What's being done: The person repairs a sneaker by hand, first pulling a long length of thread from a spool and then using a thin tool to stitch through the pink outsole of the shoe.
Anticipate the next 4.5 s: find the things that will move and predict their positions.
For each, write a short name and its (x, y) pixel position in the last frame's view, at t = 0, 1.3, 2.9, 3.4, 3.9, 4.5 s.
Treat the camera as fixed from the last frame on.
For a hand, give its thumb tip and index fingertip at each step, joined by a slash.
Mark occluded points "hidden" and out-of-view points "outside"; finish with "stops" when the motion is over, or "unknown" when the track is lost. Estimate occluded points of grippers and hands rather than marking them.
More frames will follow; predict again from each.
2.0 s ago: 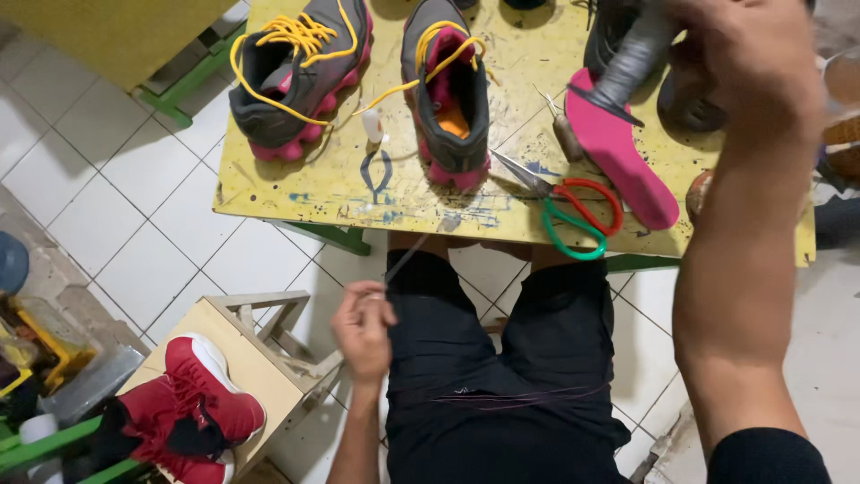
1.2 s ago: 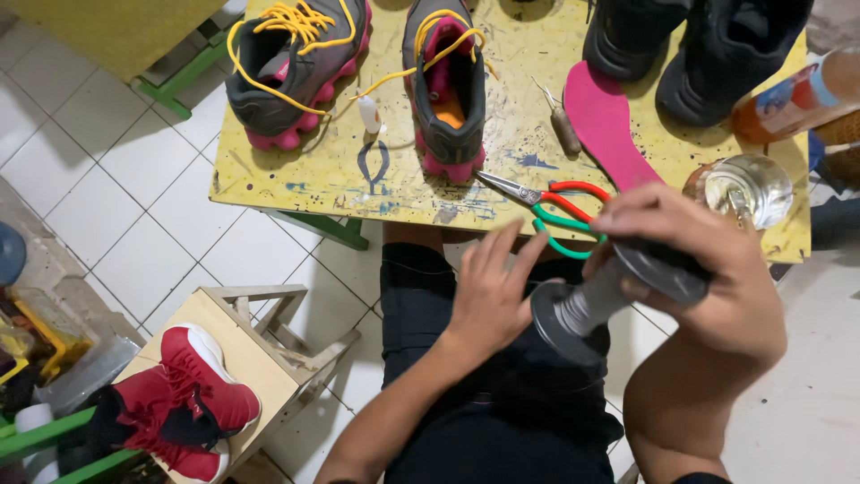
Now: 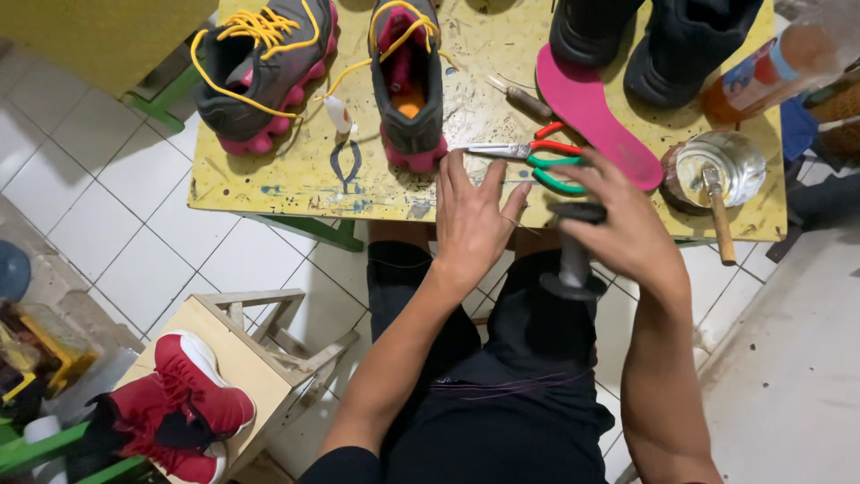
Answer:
black spool of gray thread: (575, 253) (574, 217) hidden hidden (628, 198) (605, 266)
long strand of gray thread: (403, 265) (401, 274) (412, 232) (416, 220) (413, 247) (406, 310)
scissors with red and green handles: (535, 153) (538, 124) stops
left hand: (530, 187)/(503, 160) (259, 338)/(264, 343) (98, 362)/(91, 353) (98, 385)/(93, 375) (245, 336)/(254, 314) (366, 335)/(376, 336)
right hand: (561, 231)/(549, 168) (600, 169)/(573, 163) unknown

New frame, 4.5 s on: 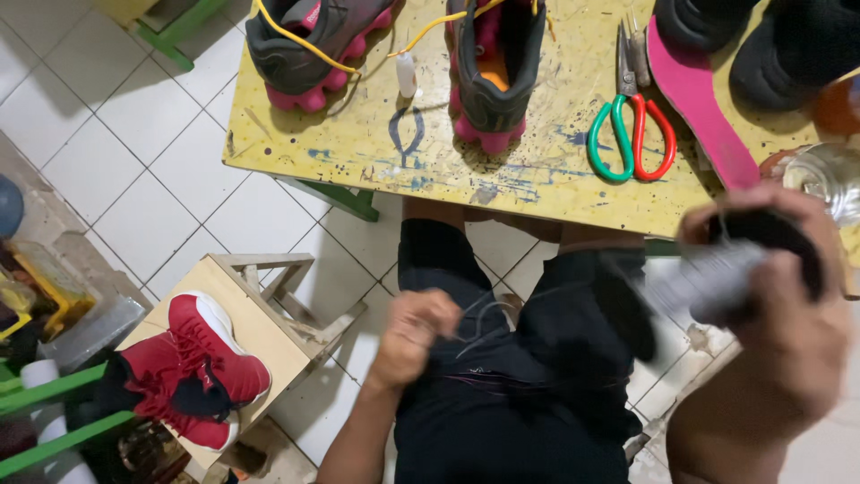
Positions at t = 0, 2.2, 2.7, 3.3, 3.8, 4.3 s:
black spool of gray thread: (705, 282) (578, 32) stops
long strand of gray thread: (490, 312) (519, 280) (498, 272) (473, 271) (528, 328) (609, 272)
gray and pink sneaker with yellow laces: (314, 40) (314, 40) (314, 40) (314, 40) (341, 52) (240, 132)
left hand: (427, 329)/(439, 332) (293, 325)/(286, 340) (17, 359)/(31, 370) (37, 224)/(49, 222) (267, 60)/(280, 57) (144, 228)/(160, 230)
right hand: (757, 264)/(732, 220) (757, 281)/(780, 230) (807, 233)/(770, 244) (660, 315)/(656, 289) (594, 365)/(596, 313) (581, 364)/(578, 316)

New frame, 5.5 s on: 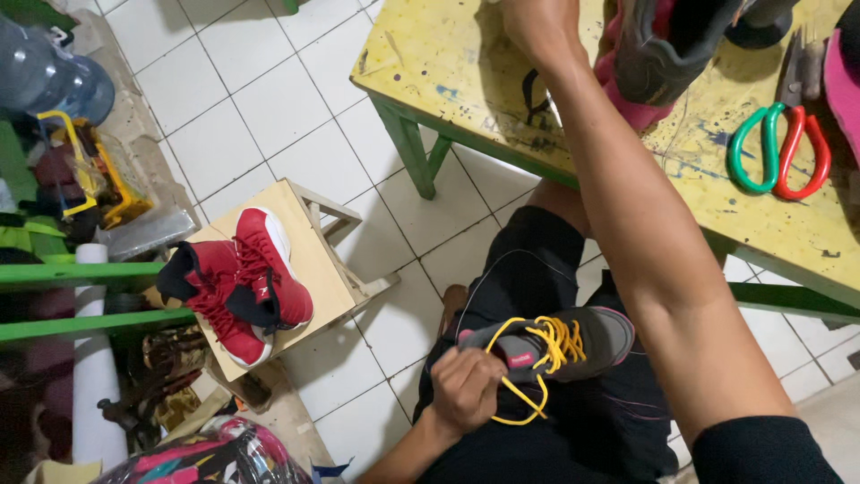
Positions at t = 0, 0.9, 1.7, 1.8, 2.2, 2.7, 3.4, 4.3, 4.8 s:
wooden-handled stitching awl: (812, 70) hidden (726, 128) (737, 114) (703, 94) stops
gray and pink sneaker with yellow laces: (544, 347) (565, 324) (554, 322) (555, 320) (569, 311) (553, 320) (569, 325) (559, 319) (560, 315)
left hand: (491, 362)/(494, 372) (476, 293)/(496, 304) (477, 283)/(491, 287) (483, 298)/(493, 288) (522, 347)/(508, 282) (562, 352)/(547, 293) (577, 353)/(574, 294) (568, 342)/(564, 288) (574, 341)/(566, 284)
right hand: (502, 25)/(502, 26) (577, 337)/(557, 334) (781, 59)/(794, 59) (787, 42)/(831, 26) (556, 333)/(535, 320) (580, 327)/(589, 318) (655, 320)/(647, 306) (594, 329)/(602, 347) (597, 327)/(590, 332)

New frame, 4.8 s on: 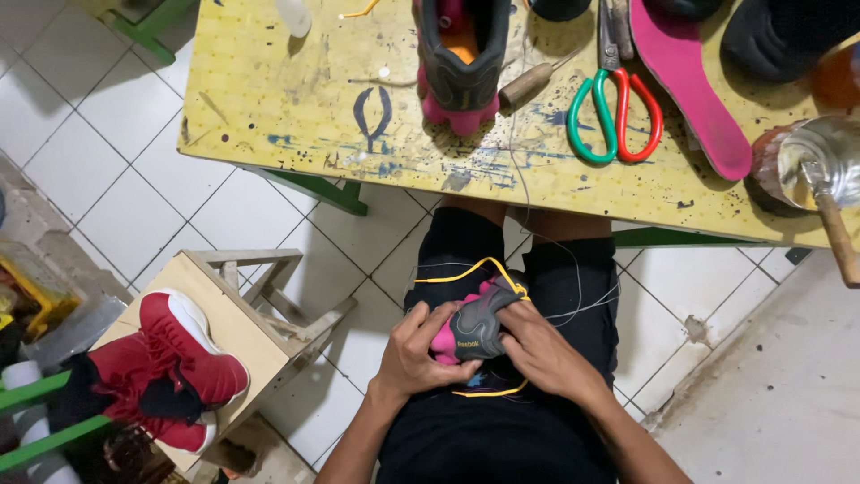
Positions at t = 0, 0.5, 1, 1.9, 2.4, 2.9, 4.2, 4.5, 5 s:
gray and pink sneaker with yellow laces: (477, 324) (471, 328) (466, 320) (465, 324) (467, 322) (469, 321) (465, 319) (474, 309) (469, 288)
left hand: (480, 356)/(456, 303) (468, 359)/(448, 305) (468, 350)/(446, 300) (469, 353)/(446, 301) (472, 351)/(447, 301) (477, 351)/(452, 303) (468, 352)/(430, 285) (466, 329)/(452, 282) (443, 286)/(455, 262)
right hand: (502, 334)/(498, 339) (497, 343)/(481, 334) (464, 360)/(475, 321) (467, 359)/(478, 313) (457, 357)/(468, 327) (466, 358)/(470, 318) (460, 352)/(468, 318) (457, 347)/(465, 303) (461, 329)/(464, 293)

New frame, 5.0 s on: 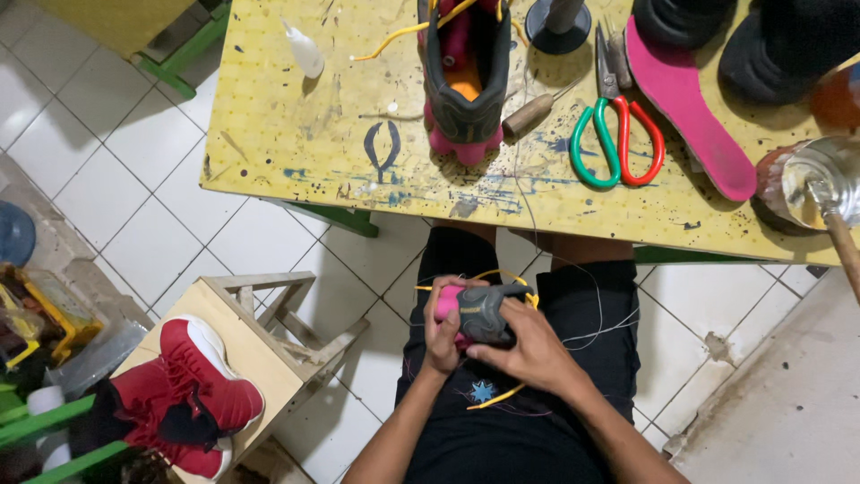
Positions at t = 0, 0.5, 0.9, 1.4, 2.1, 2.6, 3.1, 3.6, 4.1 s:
gray and pink sneaker with yellow laces: (481, 312) (487, 308) (499, 286) (504, 285) (500, 288) (509, 300) (515, 302) (528, 305) (537, 309)
pink insole: hidden hidden hidden hidden (519, 319) (526, 337) hidden hidden hidden
left hand: (455, 310)/(467, 285) (457, 302)/(470, 281) (469, 277)/(478, 263) (474, 268)/(488, 262) (462, 264)/(497, 255) (483, 284)/(515, 272) (483, 289)/(520, 273) (524, 316)/(525, 279) (537, 321)/(543, 289)
right hand: (474, 352)/(476, 316) (474, 348)/(478, 319) (481, 310)/(497, 309) (520, 294)/(508, 281) (519, 331)/(512, 321) (491, 378)/(515, 338) (508, 344)/(537, 360) (516, 411)/(530, 358) (518, 395)/(523, 357)

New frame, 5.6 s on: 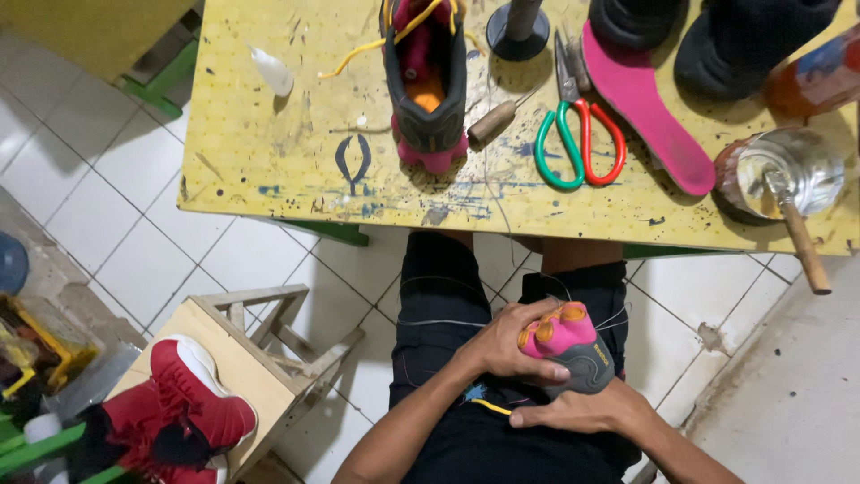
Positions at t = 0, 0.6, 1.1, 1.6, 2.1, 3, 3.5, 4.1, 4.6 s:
gray and pink sneaker with yellow laces: (568, 350) (578, 371) (610, 353) (617, 366) (620, 347) (629, 334) (619, 325) (623, 333) (583, 335)
pink insole: hidden hidden hidden hidden (667, 420) (655, 422) (636, 406) (641, 422) (593, 431)
left hand: (566, 375)/(577, 315) (577, 397)/(601, 334) (551, 375)/(564, 312) (578, 365)/(577, 336) (565, 366)/(567, 305) (574, 315)/(569, 284) (566, 303)/(556, 278) (577, 315)/(562, 285) (520, 293)/(507, 281)
right hand: (512, 418)/(510, 376) (505, 424)/(517, 348) (581, 391)/(583, 374) (603, 388)/(594, 373) (685, 370)/(632, 326) (698, 375)/(623, 303) (658, 335)/(608, 292) (662, 361)/(608, 310) (557, 372)/(553, 382)

